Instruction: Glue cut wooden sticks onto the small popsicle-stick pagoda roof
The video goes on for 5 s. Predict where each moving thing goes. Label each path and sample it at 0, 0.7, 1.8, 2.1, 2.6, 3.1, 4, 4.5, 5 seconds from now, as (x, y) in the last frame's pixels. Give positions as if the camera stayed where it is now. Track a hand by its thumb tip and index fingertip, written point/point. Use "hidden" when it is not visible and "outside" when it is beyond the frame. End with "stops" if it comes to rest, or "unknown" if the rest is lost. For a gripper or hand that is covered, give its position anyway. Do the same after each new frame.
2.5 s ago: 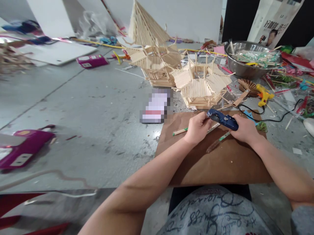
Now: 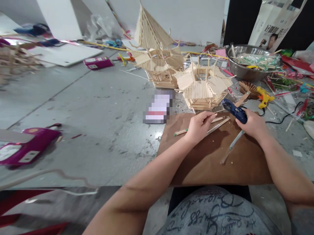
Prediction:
blue cutting pliers: (235, 111) (235, 124) (235, 124) (235, 124) (235, 124) (235, 124) (237, 118) (252, 110) (251, 115)
short wooden stick: (218, 112) (199, 78) (200, 71) (200, 71) (201, 71) (202, 71) (221, 120) (225, 120) (230, 131)
empty clear chopstick wrapper: (233, 146) (235, 142) (235, 142) (235, 142) (235, 142) (235, 142) (235, 142) (244, 127) (256, 131)
left hand: (214, 117)/(216, 119) (198, 76)/(196, 78) (198, 72)/(196, 72) (198, 70)/(196, 73) (197, 72)/(197, 72) (200, 70)/(199, 74) (221, 121)/(221, 124) (221, 124)/(221, 126) (230, 133)/(230, 137)
right hand: (237, 120)/(241, 113) (228, 97)/(228, 97) (200, 71)/(197, 63) (201, 69)/(198, 61) (200, 72)/(202, 64) (201, 73)/(201, 63) (240, 128)/(242, 126) (245, 122)/(248, 127) (244, 132)/(232, 119)

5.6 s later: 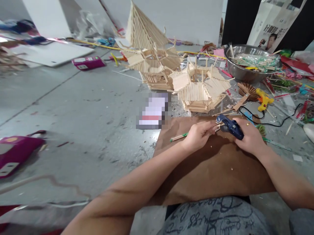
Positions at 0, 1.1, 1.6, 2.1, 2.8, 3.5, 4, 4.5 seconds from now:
blue cutting pliers: (231, 126) (228, 130) (228, 130) (229, 130) (228, 128) (227, 128) (231, 122) (234, 120)
left hand: (214, 128)/(216, 133) (215, 130)/(217, 134) (215, 131)/(218, 135) (216, 131)/(219, 134) (217, 129)/(220, 132) (216, 129)/(216, 135) (216, 127)/(217, 130) (214, 123)/(213, 122)
right hand: (236, 136)/(231, 121) (234, 138)/(230, 124) (234, 138)/(230, 125) (233, 138)/(232, 128) (234, 137)/(232, 128) (233, 137)/(233, 130) (235, 131)/(237, 124) (232, 127)/(242, 113)

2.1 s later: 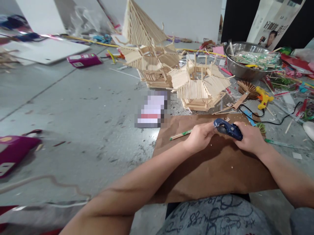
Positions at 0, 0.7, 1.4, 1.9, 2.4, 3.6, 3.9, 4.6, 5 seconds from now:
blue cutting pliers: (229, 129) (227, 126) (226, 127) (231, 121) (234, 119) (232, 120) stops
short wooden stick: (215, 128) (214, 127) (213, 126) (217, 123) (216, 119) (197, 69) stops
left hand: (216, 129)/(219, 133) (217, 127)/(220, 131) (216, 127)/(216, 133) (216, 125)/(217, 128) (214, 122)/(213, 120) (194, 68)/(192, 71) stops
right hand: (233, 136)/(232, 126) (234, 135)/(232, 127) (233, 136)/(233, 128) (235, 130)/(237, 122) (232, 125)/(242, 112) (200, 71)/(197, 72) (199, 71)/(196, 72) (198, 71)/(195, 72) (199, 71)/(199, 72)

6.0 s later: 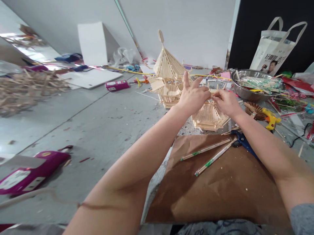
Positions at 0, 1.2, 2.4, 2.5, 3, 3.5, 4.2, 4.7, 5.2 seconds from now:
yellow hot glue gun: (271, 119) (271, 119) (271, 119) (271, 119) (271, 117) (270, 116) (268, 110) (303, 107) (264, 124)
short wooden stick: (211, 96) (209, 96) (205, 100) (214, 108) (238, 129) (232, 134) (226, 124) stops
left hand: (208, 95)/(210, 99) (195, 98)/(197, 92) (202, 105)/(202, 102) (212, 113)/(214, 108) (234, 135)/(238, 136) (234, 139)/(231, 141) (224, 128)/(226, 128) (227, 130)/(227, 130) (225, 128)/(223, 129)
right hand: (213, 98)/(212, 99) (212, 100)/(210, 96) (207, 99)/(207, 102) (214, 110)/(212, 112) (261, 112)/(257, 113) (268, 120)/(273, 121) (261, 122)/(260, 115) (292, 119)/(288, 118) (256, 130)/(257, 131)

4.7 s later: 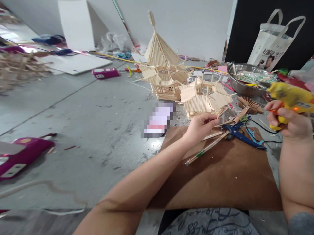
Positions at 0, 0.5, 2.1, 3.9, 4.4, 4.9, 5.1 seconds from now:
yellow hot glue gun: (289, 98) (251, 115) hidden (240, 122) (272, 101) (255, 111) (255, 109)
short wooden stick: (220, 117) (219, 115) (213, 113) (212, 112) (206, 104) (207, 92) (205, 90)
left hand: (219, 121)/(219, 122) (217, 120)/(215, 121) (212, 109)/(210, 113) (209, 109)/(209, 113) (209, 102)/(204, 109) (206, 93)/(202, 101) (203, 90)/(202, 95)
right hand: (279, 110)/(276, 110) (246, 121)/(247, 124) unknown

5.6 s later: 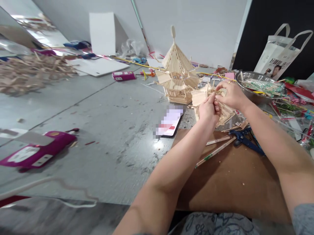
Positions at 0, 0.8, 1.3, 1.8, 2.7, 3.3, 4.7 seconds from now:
left hand: (214, 93)/(214, 98) (213, 91)/(214, 96) (213, 91)/(214, 96) (203, 97)/(203, 93) (215, 94)/(217, 93) (212, 94)/(218, 95) (212, 92)/(218, 93)
right hand: (217, 96)/(215, 92) (217, 95)/(214, 94) (217, 94)/(214, 94) (215, 95)/(214, 95) (216, 97)/(217, 97) (217, 97)/(217, 98) (214, 94)/(215, 95)

